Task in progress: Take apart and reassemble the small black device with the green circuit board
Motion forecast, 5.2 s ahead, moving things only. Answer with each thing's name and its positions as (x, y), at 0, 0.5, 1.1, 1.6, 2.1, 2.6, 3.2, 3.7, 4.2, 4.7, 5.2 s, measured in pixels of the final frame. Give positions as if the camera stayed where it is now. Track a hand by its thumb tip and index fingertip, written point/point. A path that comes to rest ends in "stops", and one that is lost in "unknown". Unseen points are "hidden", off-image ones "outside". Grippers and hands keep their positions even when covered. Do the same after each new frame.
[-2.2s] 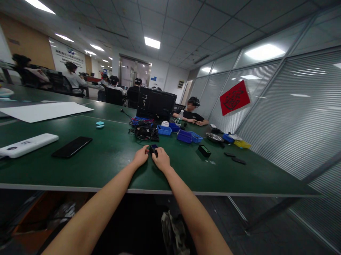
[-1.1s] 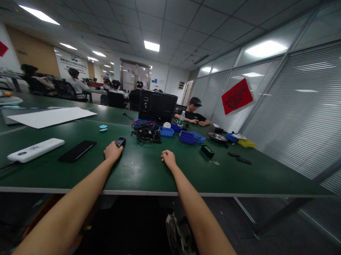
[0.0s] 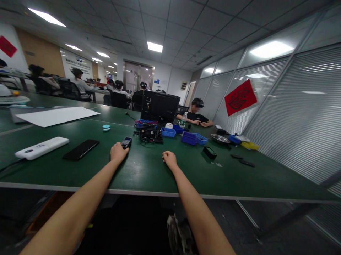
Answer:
small black device case: (126, 143) (148, 147) (163, 150) (174, 150) (186, 144) (162, 153) (165, 157) stops
green circuit board with display: hidden hidden hidden hidden (175, 150) (175, 150) (176, 150) (179, 149) (180, 150) (183, 150) (183, 150)
left hand: (128, 148)/(121, 146) (150, 154)/(144, 151) (158, 159)/(158, 152) (156, 158)/(157, 154) (156, 157)/(157, 154) (157, 158)/(155, 144) (159, 160)/(158, 149) (160, 162)/(160, 153) stops
right hand: (165, 155)/(162, 155) (165, 155)/(162, 154) (164, 154)/(168, 150) (172, 154)/(177, 152) (183, 147)/(188, 146) (169, 151)/(166, 156) (175, 151)/(179, 150) (184, 150)/(185, 152) (183, 154)/(184, 152) (188, 154)/(187, 153) (178, 152)/(187, 152)

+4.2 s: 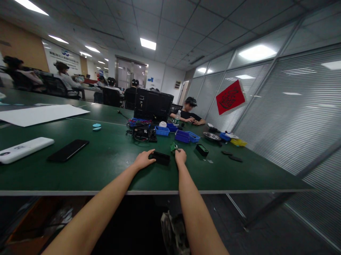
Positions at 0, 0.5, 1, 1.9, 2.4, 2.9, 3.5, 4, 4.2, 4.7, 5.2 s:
green circuit board with display: (174, 148) (177, 148) (177, 148) (176, 147) (176, 146) (176, 147) (176, 149) (176, 149) (170, 144) (159, 149) (159, 151)
right hand: (177, 151)/(177, 150) (182, 152)/(181, 151) (172, 150)/(181, 150) (172, 151)/(180, 149) (173, 149)/(180, 147) (175, 150)/(180, 149) (175, 150)/(180, 150) (176, 151)/(180, 150) (173, 147)/(175, 145) (162, 153)/(162, 147) (162, 154)/(162, 149)

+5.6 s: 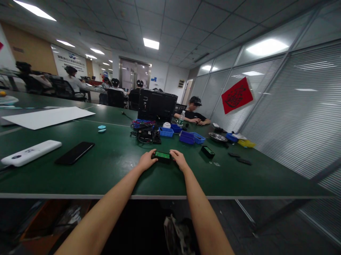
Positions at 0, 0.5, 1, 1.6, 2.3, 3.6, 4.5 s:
small black device case: (162, 158) (162, 157) (164, 153) (159, 153) (160, 151) (135, 146) (102, 140)
left hand: (157, 160)/(156, 150) (157, 159)/(156, 150) (153, 156)/(153, 152) (154, 156)/(155, 154) (152, 154)/(153, 152) (136, 152)/(134, 144) (107, 143)/(94, 139)
right hand: (170, 152)/(169, 150) (165, 161)/(165, 153) (164, 156)/(169, 153) (162, 157)/(164, 151) (157, 158)/(158, 151) (168, 155)/(167, 150) (167, 153)/(167, 150)

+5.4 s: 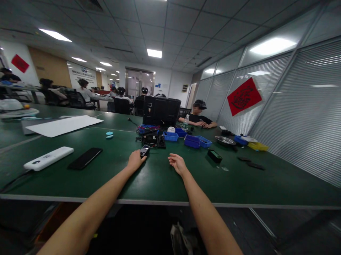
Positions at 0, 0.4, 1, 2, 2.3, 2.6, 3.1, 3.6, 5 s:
small black device case: (144, 151) (163, 155) (169, 155) (187, 154) (188, 154) (188, 154) (188, 153) (187, 154) hidden
left hand: (146, 157)/(141, 153) (165, 162)/(159, 155) (158, 160)/(156, 152) (158, 159)/(157, 153) stops
right hand: (171, 158)/(171, 155) (172, 158)/(171, 155) (169, 158)/(173, 158) (187, 158)/(194, 156) stops

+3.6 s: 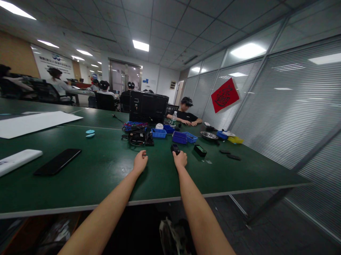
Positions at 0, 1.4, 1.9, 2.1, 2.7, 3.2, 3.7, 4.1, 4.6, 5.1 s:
small black device case: (175, 149) hidden (156, 159) (156, 160) (153, 156) stops
left hand: (146, 157)/(146, 152) (147, 157)/(147, 152) (150, 157)/(150, 153) (148, 155)/(147, 152) (155, 161)/(154, 152) (156, 162)/(155, 159) stops

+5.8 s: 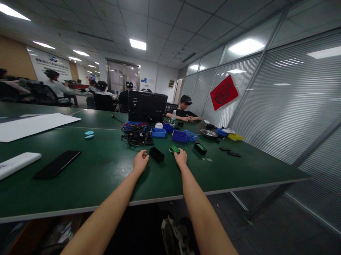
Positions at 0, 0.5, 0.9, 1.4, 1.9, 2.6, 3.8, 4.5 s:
small black device case: (157, 154) (156, 158) (157, 160) (158, 159) (157, 159) (159, 157) (169, 151) (165, 151)
green circuit board with display: (174, 149) (160, 152) (166, 148) (158, 153) (158, 154) (159, 154) hidden hidden
left hand: (148, 156)/(147, 151) (153, 160)/(149, 149) (155, 163)/(151, 151) (154, 162)/(150, 150) (153, 162)/(150, 149) (150, 159)/(148, 150) stops
right hand: (176, 153)/(178, 149) (166, 157)/(164, 152) (169, 153)/(170, 148) (164, 157)/(163, 151) (164, 158)/(162, 152) (162, 159)/(164, 154) (170, 155)/(173, 150) (165, 158)/(168, 151)

